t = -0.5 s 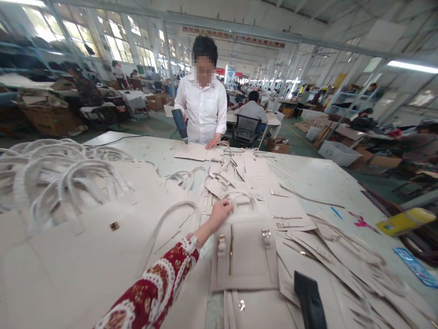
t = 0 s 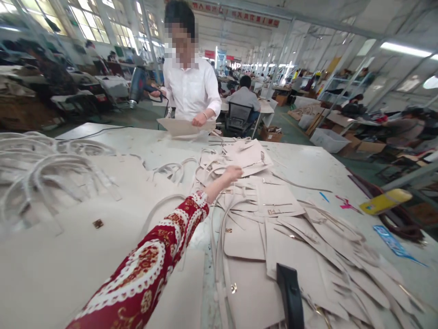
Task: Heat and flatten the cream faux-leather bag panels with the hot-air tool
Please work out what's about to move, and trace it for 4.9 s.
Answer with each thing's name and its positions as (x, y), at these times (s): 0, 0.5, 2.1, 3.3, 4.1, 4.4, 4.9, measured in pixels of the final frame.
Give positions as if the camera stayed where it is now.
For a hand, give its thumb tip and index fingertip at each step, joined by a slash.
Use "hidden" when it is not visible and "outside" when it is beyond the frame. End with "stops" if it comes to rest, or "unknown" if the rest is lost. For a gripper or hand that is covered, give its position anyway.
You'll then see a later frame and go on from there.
black hot-air tool with hose: hidden (222, 303) hidden (122, 293) (123, 285) (177, 290) (193, 257)
cream bag panel with gold clasp: (174, 292) (163, 327) (159, 309) outside outside (115, 328) (136, 320)
left hand: (244, 174)/(245, 172) outside/(165, 303) (100, 267)/(106, 264) (112, 275)/(122, 274) (108, 280)/(121, 265) (89, 275)/(98, 259) (89, 322)/(95, 317)

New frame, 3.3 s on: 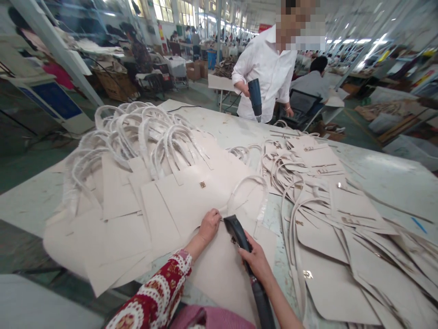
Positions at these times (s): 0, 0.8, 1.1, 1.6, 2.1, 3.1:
black hot-air tool with hose: (238, 234) (244, 228) (276, 248) (283, 228) (266, 283) (259, 243)
cream bag panel with gold clasp: (229, 265) (228, 263) (231, 255) (245, 256) (247, 255) (245, 269)
left hand: (220, 219)/(224, 220) (223, 221)/(226, 214) (208, 213)/(207, 204) (211, 243)/(211, 242) (219, 248)/(218, 243) (225, 259)/(226, 252)
right hand: (241, 249)/(245, 230) (248, 245)/(251, 225) (276, 259)/(281, 245) (281, 234)/(284, 227) (281, 308)/(270, 272) (262, 252)/(256, 231)

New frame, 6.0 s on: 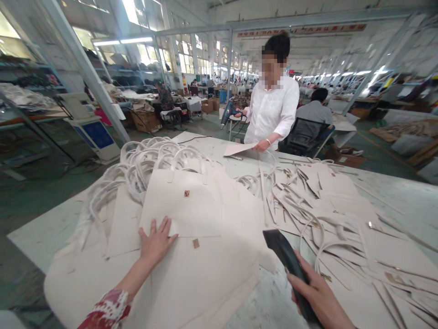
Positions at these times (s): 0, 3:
black hot-air tool with hose: (285, 256) (276, 288)
cream bag panel with gold clasp: (185, 203) (195, 187)
left hand: (175, 234)/(172, 221) (193, 205)/(199, 200)
right hand: (290, 273)/(293, 253) (276, 306)/(288, 288)

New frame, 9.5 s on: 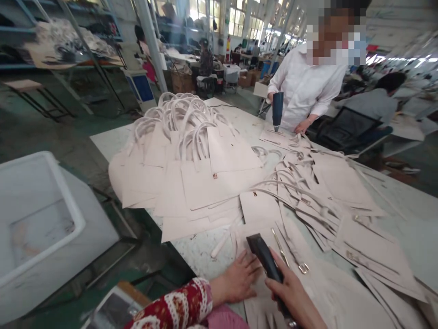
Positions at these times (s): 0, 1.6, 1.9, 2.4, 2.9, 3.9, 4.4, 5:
black hot-air tool with hose: (264, 257) (242, 234) (271, 244) (258, 238) (320, 303) hidden hidden (240, 238)
cream bag panel with buckles and zipper: (272, 270) (266, 268) (252, 270) (251, 271) (250, 271) (231, 245) (212, 233) (208, 229)
left hand: (260, 299)/(265, 272) (254, 288)/(260, 275) (242, 289)/(249, 267) unknown
right hand: (270, 278)/(272, 251) (246, 251)/(248, 228) (269, 259)/(275, 238) (258, 245)/(264, 227) (321, 328)/(334, 304) unknown

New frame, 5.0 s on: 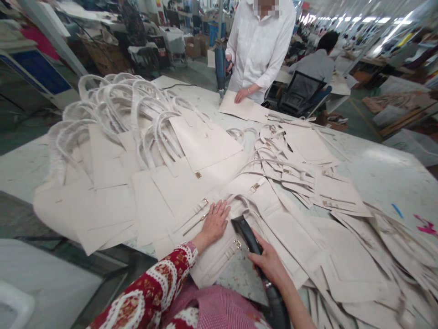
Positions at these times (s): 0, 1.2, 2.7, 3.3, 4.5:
black hot-air tool with hose: (247, 236) (237, 210) (270, 264) (254, 247) (254, 218)
cream bag panel with buckles and zipper: (209, 238) (208, 245) (209, 230) (210, 242) (216, 245)
left hand: (225, 222)/(230, 209) (211, 210)/(211, 205) (238, 255)/(250, 248) (236, 277)/(242, 273) (234, 287)/(233, 285)
right hand: (253, 260)/(252, 233) (239, 226)/(241, 201) (273, 277)/(276, 252) (262, 271)/(261, 241) (259, 224)/(253, 213)

